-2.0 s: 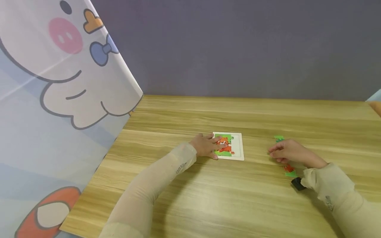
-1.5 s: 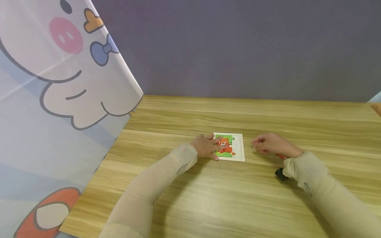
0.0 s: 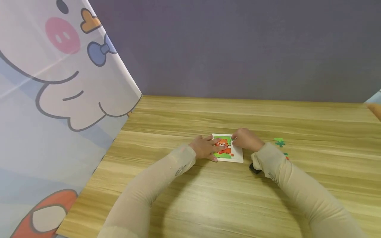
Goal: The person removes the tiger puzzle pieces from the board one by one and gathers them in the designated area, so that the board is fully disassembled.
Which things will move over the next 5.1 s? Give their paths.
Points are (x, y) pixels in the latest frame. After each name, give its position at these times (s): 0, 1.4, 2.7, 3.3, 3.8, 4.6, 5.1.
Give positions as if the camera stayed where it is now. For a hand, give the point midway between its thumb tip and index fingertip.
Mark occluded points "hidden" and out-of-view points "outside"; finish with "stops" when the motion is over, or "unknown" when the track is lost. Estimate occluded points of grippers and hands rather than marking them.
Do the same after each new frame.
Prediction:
green and orange puzzle edge piece: (226, 139) (225, 139) (247, 137) (271, 136) (281, 137) (295, 137) (300, 137)
right hand: (234, 142) (227, 141) (249, 133) (276, 131) (289, 133) (303, 133) (308, 134)

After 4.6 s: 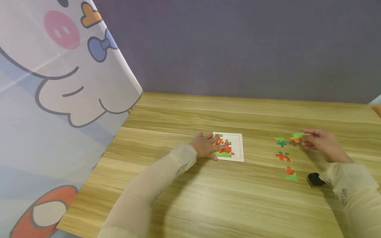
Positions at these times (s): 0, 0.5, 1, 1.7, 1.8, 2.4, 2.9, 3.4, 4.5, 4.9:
right hand: (305, 134) (311, 136) (309, 139) (309, 140) (309, 140) (307, 144) (291, 137) (259, 138) (230, 143) (229, 144)

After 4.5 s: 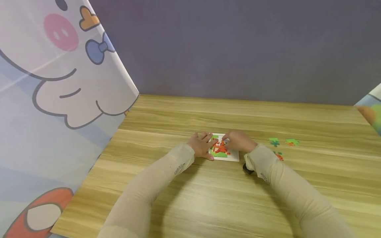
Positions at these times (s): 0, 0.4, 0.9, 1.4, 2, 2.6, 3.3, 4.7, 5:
orange tiger face puzzle piece: (223, 146) (223, 146) (223, 146) (223, 145) (223, 145) (224, 144) (223, 143) (268, 149) (279, 149)
right hand: (224, 145) (224, 146) (224, 146) (224, 146) (225, 145) (226, 145) (224, 144) (268, 144) (281, 143)

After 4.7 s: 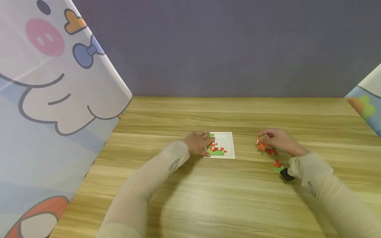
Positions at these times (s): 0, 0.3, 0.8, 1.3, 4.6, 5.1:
orange tiger face puzzle piece: (262, 145) (273, 145) (288, 148) (290, 147) (291, 152) (291, 152)
right hand: (261, 140) (274, 139) (292, 142) (297, 142) unknown

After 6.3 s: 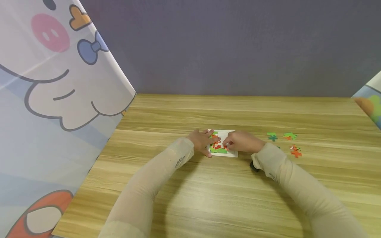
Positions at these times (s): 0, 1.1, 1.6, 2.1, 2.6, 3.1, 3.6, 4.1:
red and green puzzle edge piece: (222, 150) (221, 149) (222, 148) (224, 147) (232, 146) (249, 146) (269, 149) (284, 152)
right hand: (227, 150) (226, 152) (226, 151) (228, 148) (238, 147) (255, 147) (275, 150) (292, 152)

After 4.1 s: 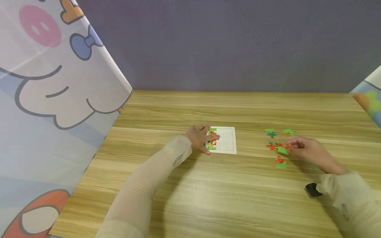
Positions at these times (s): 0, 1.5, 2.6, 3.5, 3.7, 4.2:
red and green puzzle edge piece: (283, 149) (300, 166) stops
right hand: (290, 149) (310, 166) unknown

